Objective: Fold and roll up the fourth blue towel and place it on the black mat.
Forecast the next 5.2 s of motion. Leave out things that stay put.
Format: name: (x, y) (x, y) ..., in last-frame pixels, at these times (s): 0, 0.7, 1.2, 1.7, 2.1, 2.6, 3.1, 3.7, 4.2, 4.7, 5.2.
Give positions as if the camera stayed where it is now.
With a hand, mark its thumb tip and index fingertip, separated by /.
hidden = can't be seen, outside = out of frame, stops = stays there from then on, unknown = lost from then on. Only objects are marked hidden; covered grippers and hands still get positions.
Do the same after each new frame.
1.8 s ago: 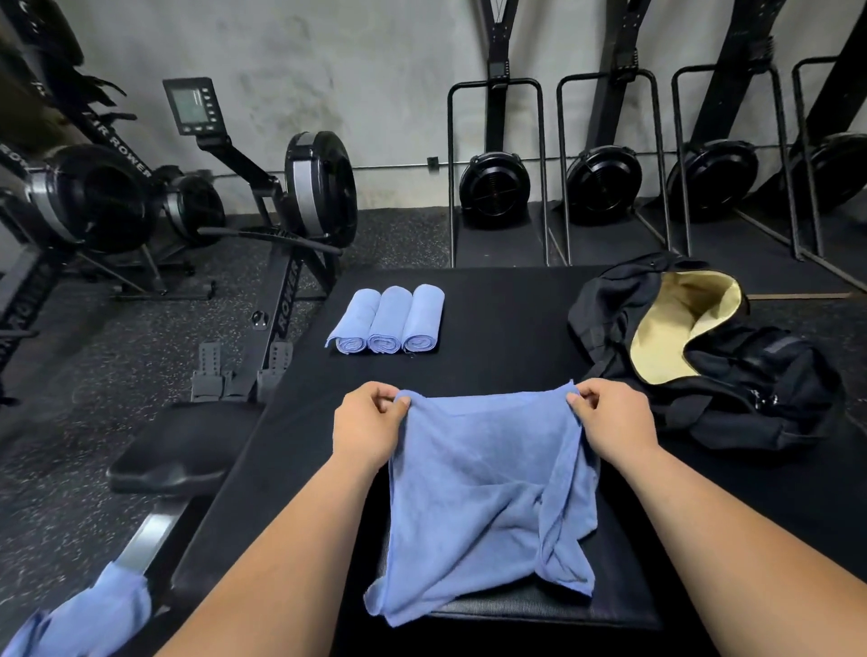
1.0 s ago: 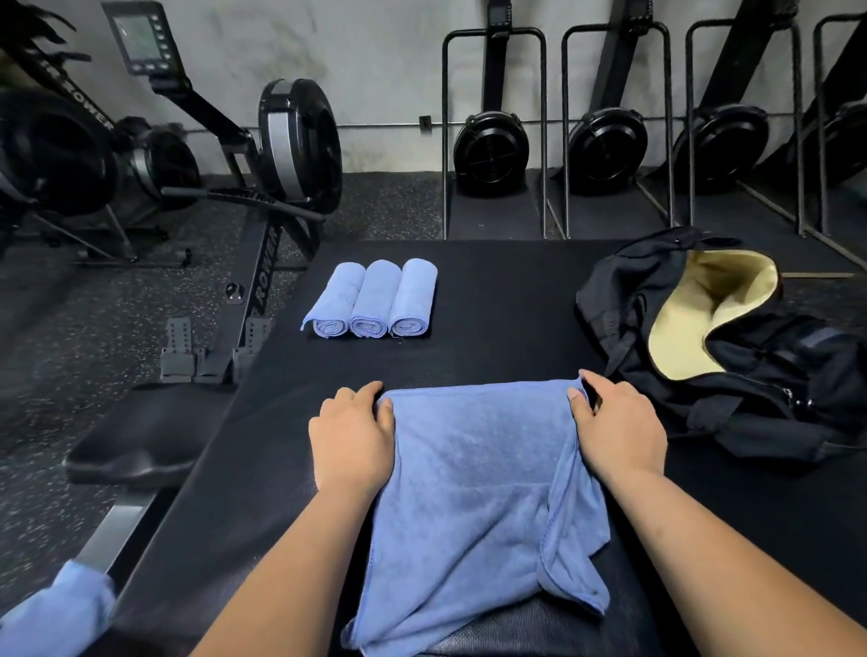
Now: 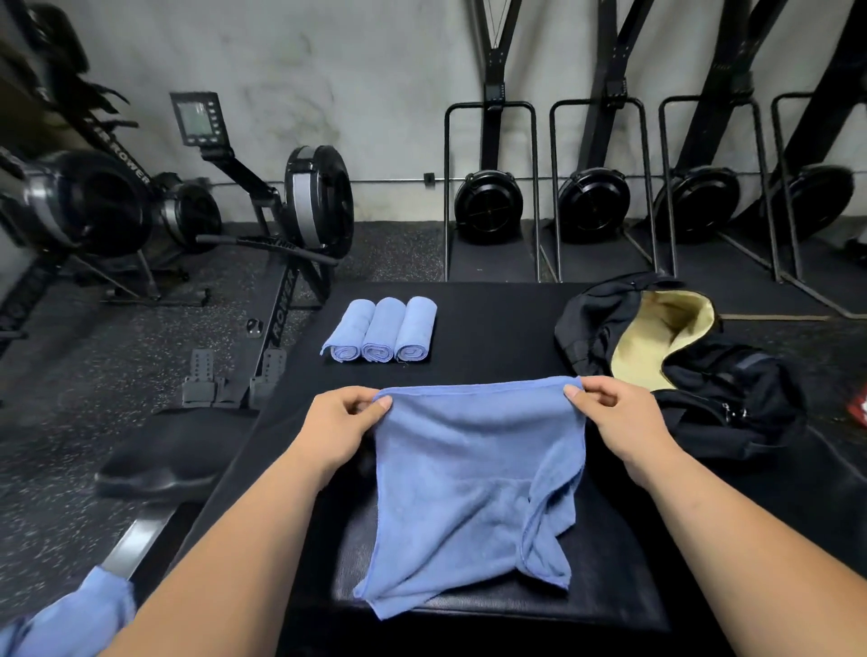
small blue square towel: (474, 485) (468, 383) (502, 447) (493, 385) (521, 472) (478, 564) (471, 515) (463, 474) (471, 472) (466, 484) (470, 485)
left hand: (387, 402)/(390, 404) (328, 293)/(324, 301) (302, 274)/(302, 280) (307, 296)/(298, 307) (251, 219)/(263, 261) (353, 442)/(351, 460) (426, 467)/(399, 424) (432, 453)/(410, 411) (433, 466)/(415, 461) (463, 524)/(444, 483) (465, 525)/(445, 483)
right hand: (567, 392)/(570, 387) (650, 294)/(666, 286) (676, 245)/(700, 243) (698, 258)/(716, 262) (802, 207)/(785, 229) (594, 437)/(598, 446) (516, 459)/(528, 429) (499, 448)/(507, 417) (574, 462)/(569, 460) (577, 588)/(590, 566) (603, 576)/(608, 538)

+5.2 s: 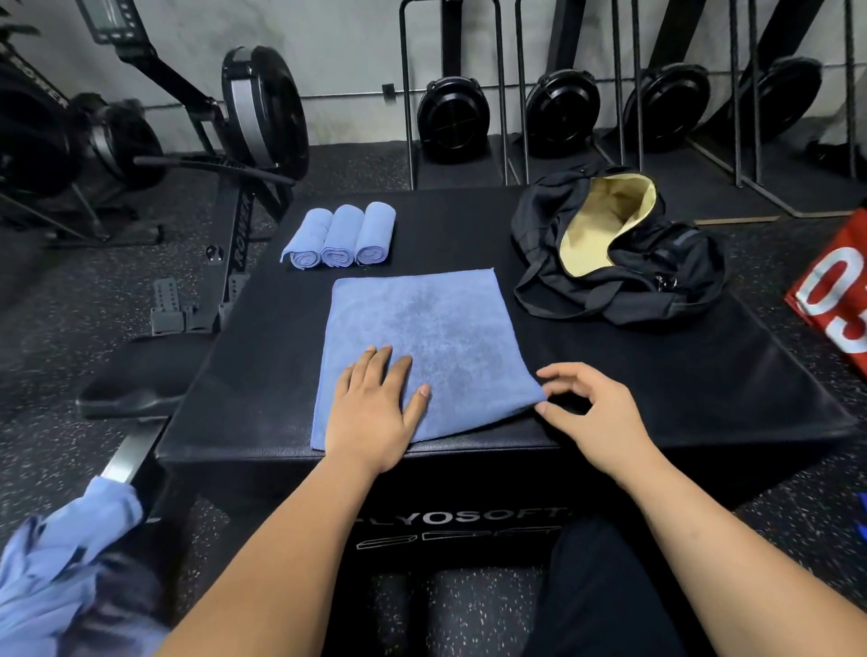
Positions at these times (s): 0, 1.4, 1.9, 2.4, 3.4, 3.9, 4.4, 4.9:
small blue square towel: (425, 352) (421, 356) (417, 354) (420, 349) (421, 377) (424, 388) (426, 376) (428, 370)
left hand: (422, 385)/(406, 359) (371, 454)/(362, 414) (360, 451)/(358, 424) (334, 409)/(335, 403) (318, 369)/(319, 369) (317, 394)/(318, 377) (323, 368)/(329, 345) (331, 368)/(326, 335)
right hand: (538, 411)/(541, 379) (511, 429)/(517, 414) (527, 395)/(524, 398) (517, 421)/(523, 404) (515, 348)/(517, 351) (523, 362)/(522, 368) (520, 356)/(507, 340) (523, 360)/(513, 332)

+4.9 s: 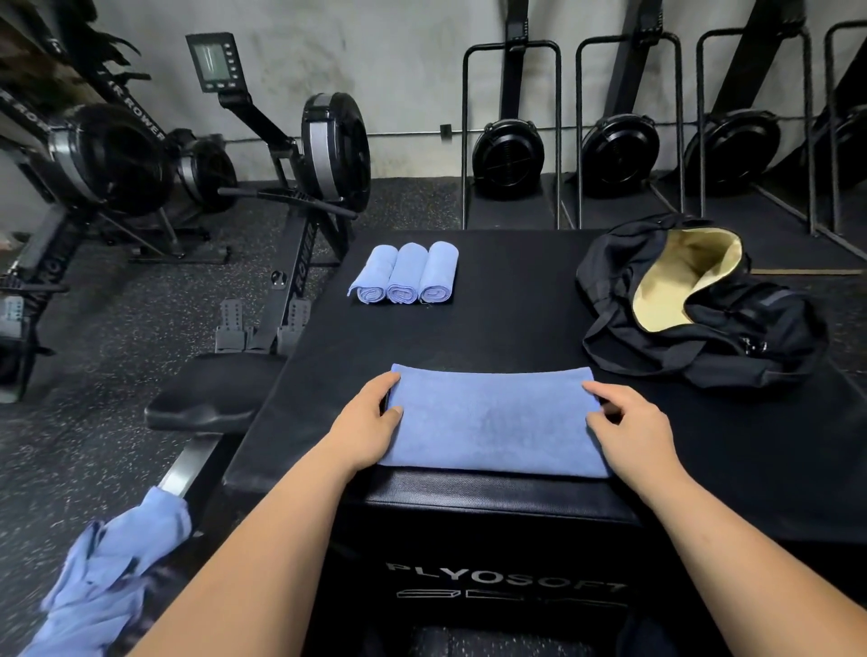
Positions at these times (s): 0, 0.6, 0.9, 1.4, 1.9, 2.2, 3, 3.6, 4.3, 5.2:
small blue square towel: (493, 420) (488, 419) (486, 422) (498, 417) (498, 407) (509, 396) (511, 402) (514, 392) stops
left hand: (394, 409)/(391, 374) (465, 413)/(457, 382) (447, 429)/(422, 384) (445, 434)/(438, 398) (440, 427)/(433, 387) (457, 446)/(454, 400) (467, 459)/(470, 444) (472, 455)/(469, 449) (462, 435)/(452, 440) (460, 435)/(458, 421)
right hand: (596, 420)/(585, 388) (486, 418)/(494, 388) (524, 426)/(526, 384) (520, 429)/(507, 398) (486, 426)/(490, 384) (475, 406)/(496, 374) (546, 487)/(549, 460) (551, 457)/(561, 449) (566, 447)/(580, 453) (568, 446)/(569, 428)

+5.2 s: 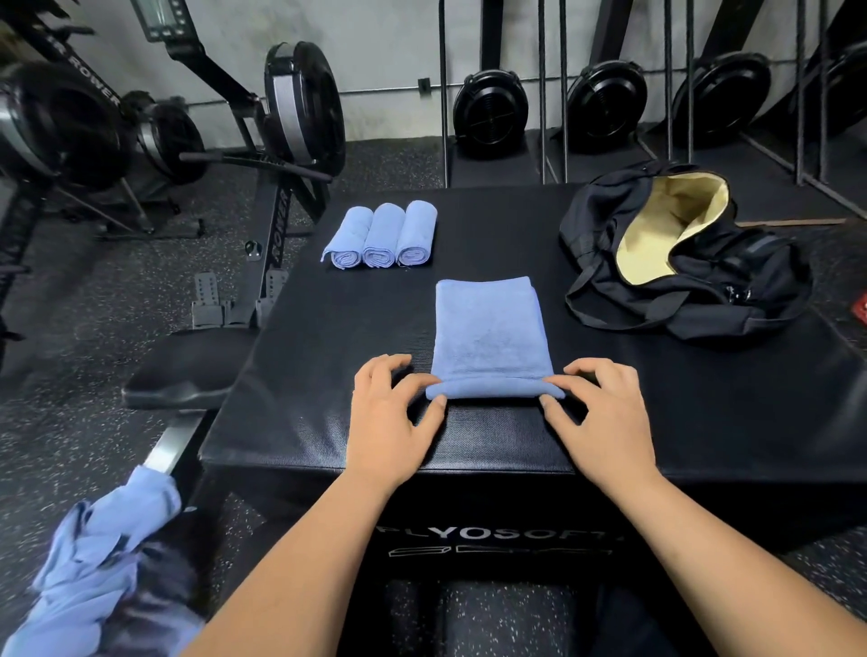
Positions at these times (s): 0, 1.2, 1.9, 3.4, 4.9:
small blue square towel: (492, 345) (488, 349) (488, 362) (493, 368) (475, 369)
left hand: (440, 397)/(438, 383) (436, 397)/(434, 378) (432, 393)/(431, 378) (445, 399)/(434, 363) (470, 392)/(457, 351)
right hand: (550, 402)/(550, 385) (549, 402)/(550, 378) (549, 392)/(554, 376) (540, 400)/(547, 365) (510, 381)/(511, 364)

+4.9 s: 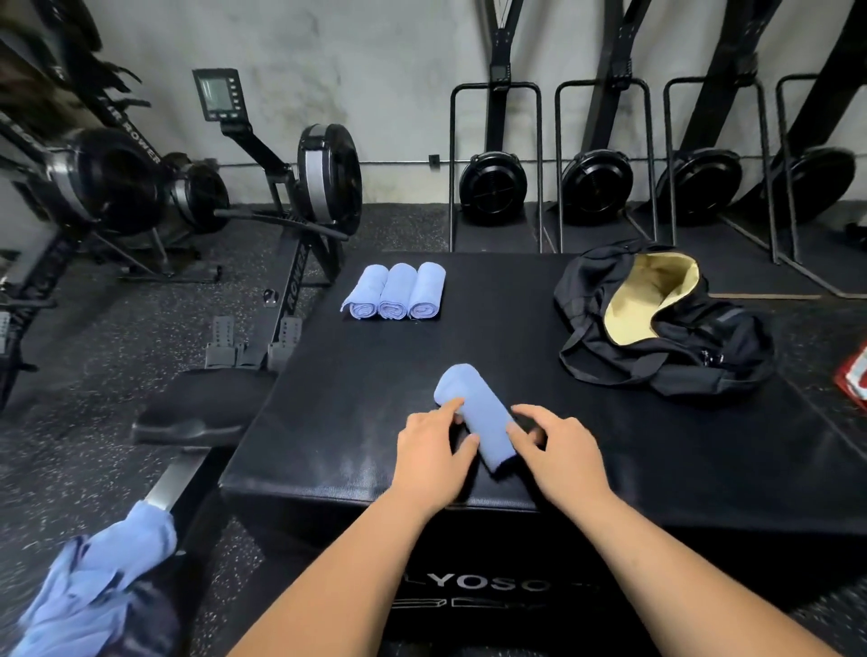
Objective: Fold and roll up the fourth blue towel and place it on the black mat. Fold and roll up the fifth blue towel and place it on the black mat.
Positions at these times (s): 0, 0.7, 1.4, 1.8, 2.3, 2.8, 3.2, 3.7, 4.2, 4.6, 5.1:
small blue square towel: (478, 413) (475, 387) (471, 318) (467, 295) (462, 296) stops
left hand: (474, 434)/(462, 396) (449, 404)/(447, 378) (432, 353)/(410, 328) (434, 353)/(413, 330) (433, 352)/(413, 331) (399, 347)/(382, 327) (315, 359)/(290, 333) (142, 502)/(108, 477) outside/(28, 645) outside outside
right hand: (510, 425)/(511, 410) (469, 418)/(479, 384) (463, 328)/(471, 305) (459, 308)/(461, 290) (440, 310)/(450, 291) (419, 328)/(427, 300) (333, 348)/(343, 315) (150, 480)/(167, 432) (61, 610)/(78, 558) outside/(63, 640) outside

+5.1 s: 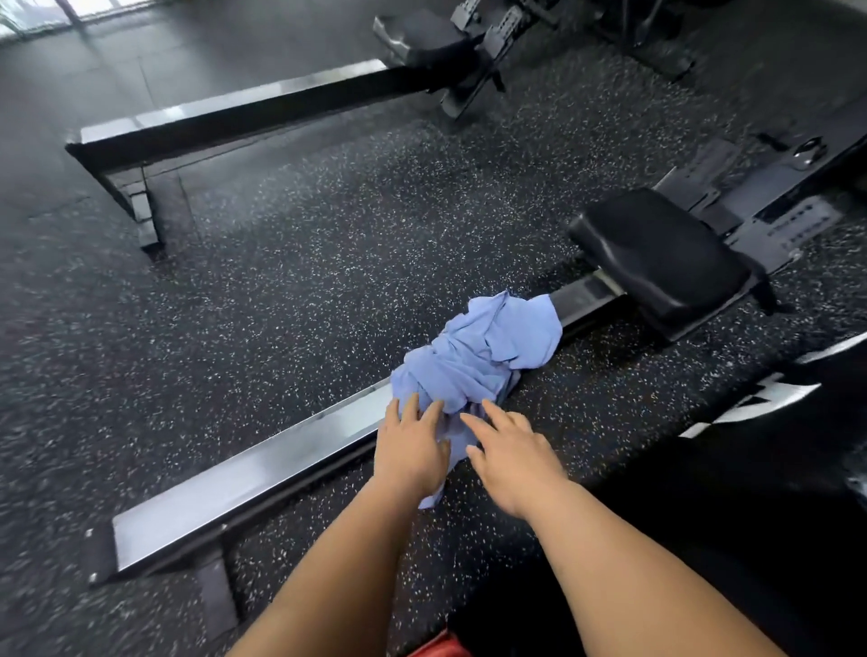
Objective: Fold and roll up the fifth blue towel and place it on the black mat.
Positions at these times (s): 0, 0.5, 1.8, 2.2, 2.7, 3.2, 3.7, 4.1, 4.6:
long blue towel with printed logo: (440, 390) (440, 391) (676, 564) outside hidden outside outside outside outside
left hand: (444, 438)/(436, 399) (441, 409)/(425, 376) (703, 404)/(734, 324) outside unknown
right hand: (469, 442)/(465, 408) (467, 420)/(465, 391) outside unknown

